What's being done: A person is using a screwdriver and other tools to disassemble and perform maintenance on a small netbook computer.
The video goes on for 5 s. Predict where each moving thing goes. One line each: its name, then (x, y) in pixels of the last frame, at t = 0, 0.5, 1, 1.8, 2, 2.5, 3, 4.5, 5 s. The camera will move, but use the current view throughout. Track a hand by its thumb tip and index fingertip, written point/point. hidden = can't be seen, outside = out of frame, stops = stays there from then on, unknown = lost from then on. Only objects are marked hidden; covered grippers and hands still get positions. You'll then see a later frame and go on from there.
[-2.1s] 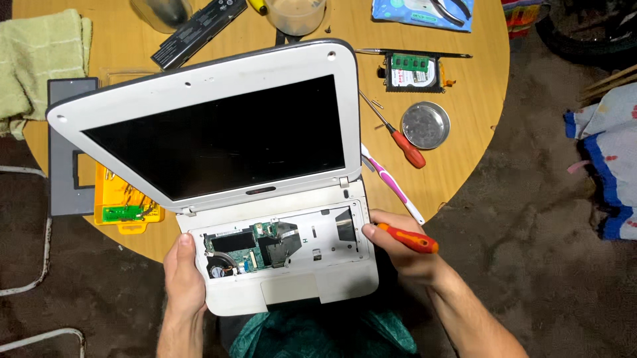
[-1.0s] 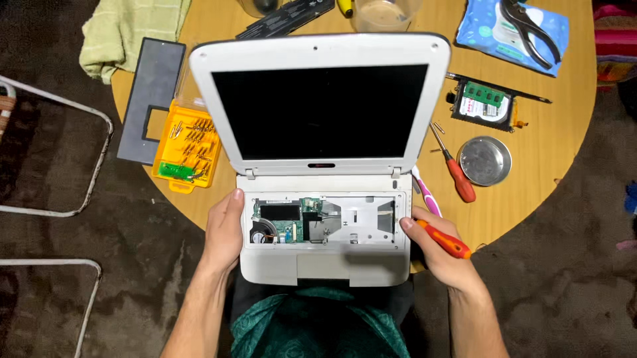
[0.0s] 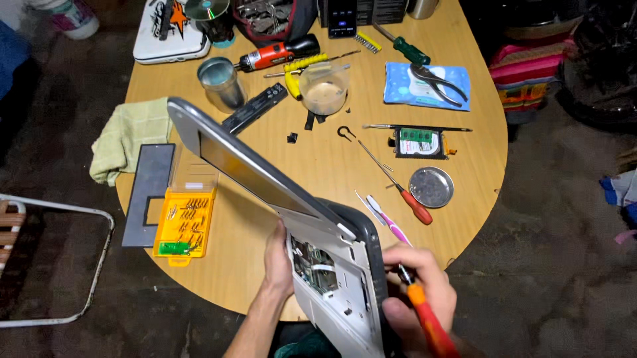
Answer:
white netbook computer: (314, 234) (317, 245) (329, 204) (345, 203) (343, 216) (312, 224) (303, 252) (293, 220) (303, 224)
red and orange precision screwdriver: (422, 308) (417, 287) (462, 266) (417, 212) (400, 219) (370, 209) (355, 231) (351, 212) (345, 220)
left hand: (279, 220)/(304, 218) (287, 223)/(313, 222) (294, 214)/(315, 215) (253, 256)/(255, 223) (275, 298)/(268, 235) (212, 317)/(234, 223) (190, 289)/(227, 271) (259, 219)/(291, 222) (269, 226)/(297, 224)
right hand: (390, 302)/(381, 261) (387, 273)/(361, 231) (416, 221)/(390, 185) (400, 209)/(390, 212) (375, 200)/(366, 203) (341, 203)/(334, 208) (324, 219)/(325, 223) (347, 227)/(354, 204) (348, 229)/(337, 209)

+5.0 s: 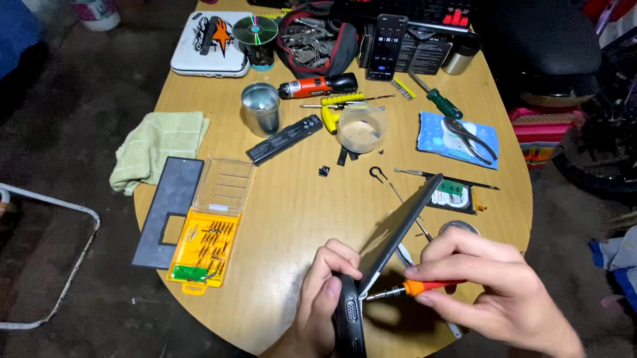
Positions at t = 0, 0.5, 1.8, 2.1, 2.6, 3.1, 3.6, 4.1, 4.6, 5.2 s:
white netbook computer: (366, 281) (366, 282) (361, 282) (358, 281) (360, 286) (361, 285) (354, 292) (351, 297) (348, 293) (343, 298)
red and orange precision screwdriver: (418, 286) (407, 285) (399, 276) (398, 292) (403, 306) (404, 281) (386, 265) (363, 244) (353, 240) (364, 271)
left hand: (333, 280)/(356, 278) (335, 281)/(356, 279) (330, 282)/(352, 280) (325, 282)/(349, 280) (329, 284)/(351, 282) (334, 281)/(352, 280) (333, 282)/(352, 282) (329, 286)/(344, 283) (325, 282)/(334, 286) (323, 281)/(341, 282)
right hand: (420, 295)/(410, 273) (408, 293)/(400, 273) (405, 287)/(387, 268) (403, 308)/(396, 286) (404, 320)/(402, 294) (409, 293)/(393, 272) (392, 273)/(375, 266) (365, 264)/(349, 263) (360, 266)/(344, 263) (368, 289)/(383, 271)

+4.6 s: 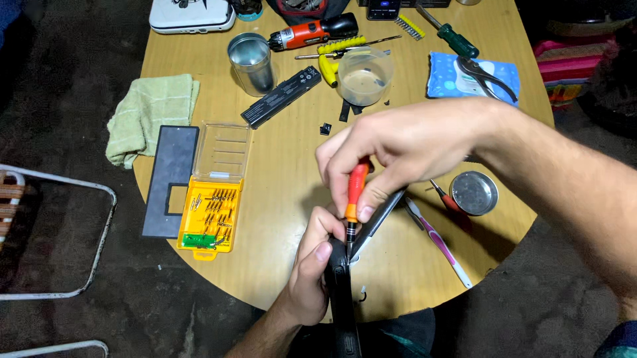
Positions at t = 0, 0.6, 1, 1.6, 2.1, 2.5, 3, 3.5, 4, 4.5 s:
white netbook computer: (353, 254) (347, 259) (350, 260) (351, 251) (366, 247) (374, 244) (361, 255) (357, 257) (357, 255) (368, 248)
red and orange precision screwdriver: (354, 199) (369, 230) (387, 238) (392, 228) (418, 225) (424, 221) (372, 241) (369, 255) (368, 257) (373, 266)
left hand: (328, 243)/(340, 247) (326, 243)/(346, 242) (323, 245)/(353, 240) (347, 187)/(387, 169) (439, 112)/(450, 149) (443, 109)/(451, 143) (458, 113)/(454, 147) (453, 118)/(450, 153) stops
right hand: (363, 226)/(346, 224) (373, 248)/(389, 229) (393, 243)/(387, 246) (371, 241)/(370, 245) (397, 242)/(391, 245) (422, 222)/(415, 241) (376, 233)/(378, 231) (394, 234)/(404, 252) (407, 249)/(407, 256) (405, 266)/(396, 277)

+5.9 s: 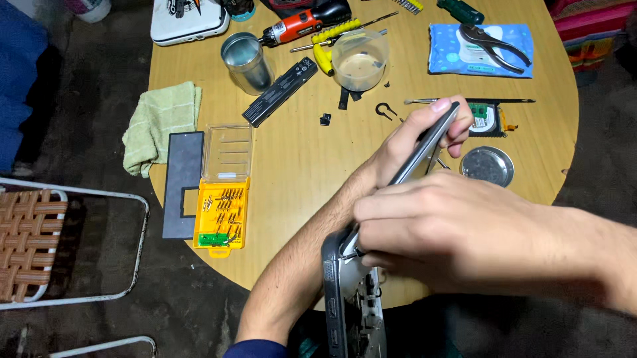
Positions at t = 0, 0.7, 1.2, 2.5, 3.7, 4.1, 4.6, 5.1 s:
white netbook computer: (353, 244) (341, 255) (346, 253) (353, 250) (363, 237) (368, 236) (364, 242) (346, 259)
red and orange precision screwdriver: (358, 255) hidden hidden hidden (354, 260) (356, 265) (352, 274) (469, 265)
left hand: (447, 100)/(450, 136) (450, 102)/(454, 136) (446, 103)/(450, 139) (450, 98)/(458, 132) (438, 98)/(447, 132) (445, 97)/(454, 132) (448, 102)/(454, 135) (395, 106)/(425, 131)
right hand: (369, 253)/(392, 252) (363, 248)/(388, 249) (353, 252)/(390, 256) (371, 250)/(374, 250) (376, 293)/(367, 262) (374, 297)/(364, 264) (354, 287)/(359, 282) (437, 245)/(445, 237)

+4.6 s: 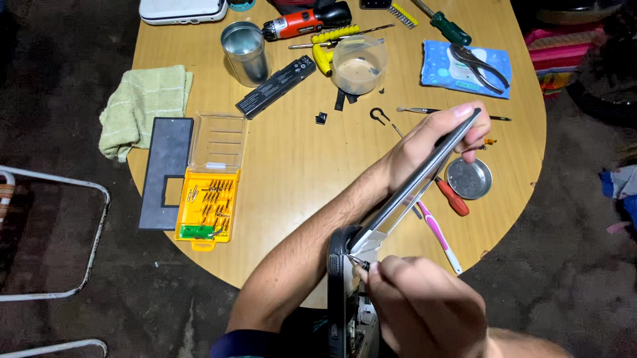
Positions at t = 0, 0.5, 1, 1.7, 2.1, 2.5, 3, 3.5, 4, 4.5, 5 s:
white netbook computer: (373, 237) (367, 249) (350, 238) (339, 225) (340, 223) (344, 243) (332, 235) (324, 231) (322, 217) (327, 212) (330, 215)
red and orange precision screwdriver: (364, 266) (454, 266) (451, 263) (446, 259) (454, 259) (458, 271) (450, 267) (464, 272) (431, 296) (494, 290) (537, 277)
left hand: (466, 109)/(463, 141) (434, 105)/(451, 132) (299, 115)/(335, 109) (297, 235)/(285, 216) (309, 233)/(297, 223) (299, 241)/(295, 220) (265, 213)/(274, 197) (272, 196)/(307, 201) (274, 183)/(316, 174) (277, 176)/(316, 183) (282, 173)/(314, 169)
right hand: (367, 278)/(372, 274) (425, 246)/(432, 239) (407, 244)/(385, 238) (422, 245)/(435, 262) (430, 253)/(424, 231) (431, 266)/(420, 233) (425, 263)/(410, 235) (451, 281)/(454, 247) (438, 321)/(406, 263) (480, 279)/(430, 264) (518, 290)/(488, 262)

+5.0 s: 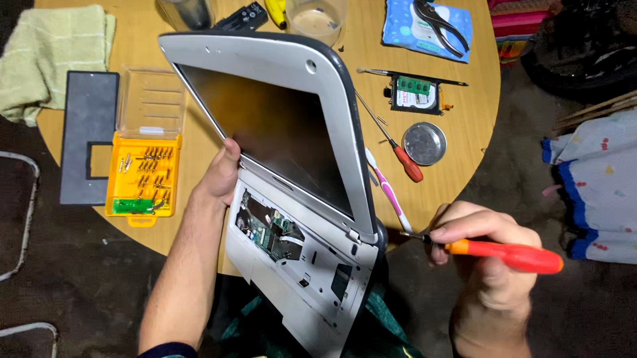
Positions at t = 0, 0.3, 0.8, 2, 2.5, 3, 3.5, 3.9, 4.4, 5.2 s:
white netbook computer: (287, 187) (286, 193) (292, 185) (278, 186) (273, 188) stops
red and orange precision screwdriver: (483, 249) (469, 253) (452, 204) (392, 163) (375, 165) (371, 159) (362, 152) (356, 141) (357, 146) (372, 162)
left hand: (228, 142)/(269, 137) (227, 141)/(261, 136) (236, 140)/(252, 153) (230, 154)/(226, 162) (217, 170)/(210, 167) (176, 155)/(194, 162) stops
right hand: (464, 262)/(439, 235) (456, 272)/(459, 242) (421, 211)/(434, 202) (387, 166)/(400, 144) (371, 171)/(382, 149) (371, 166)/(379, 143) (360, 161)/(361, 140) (351, 157)/(346, 139) (355, 161)/(351, 140) (369, 164)/(381, 148)

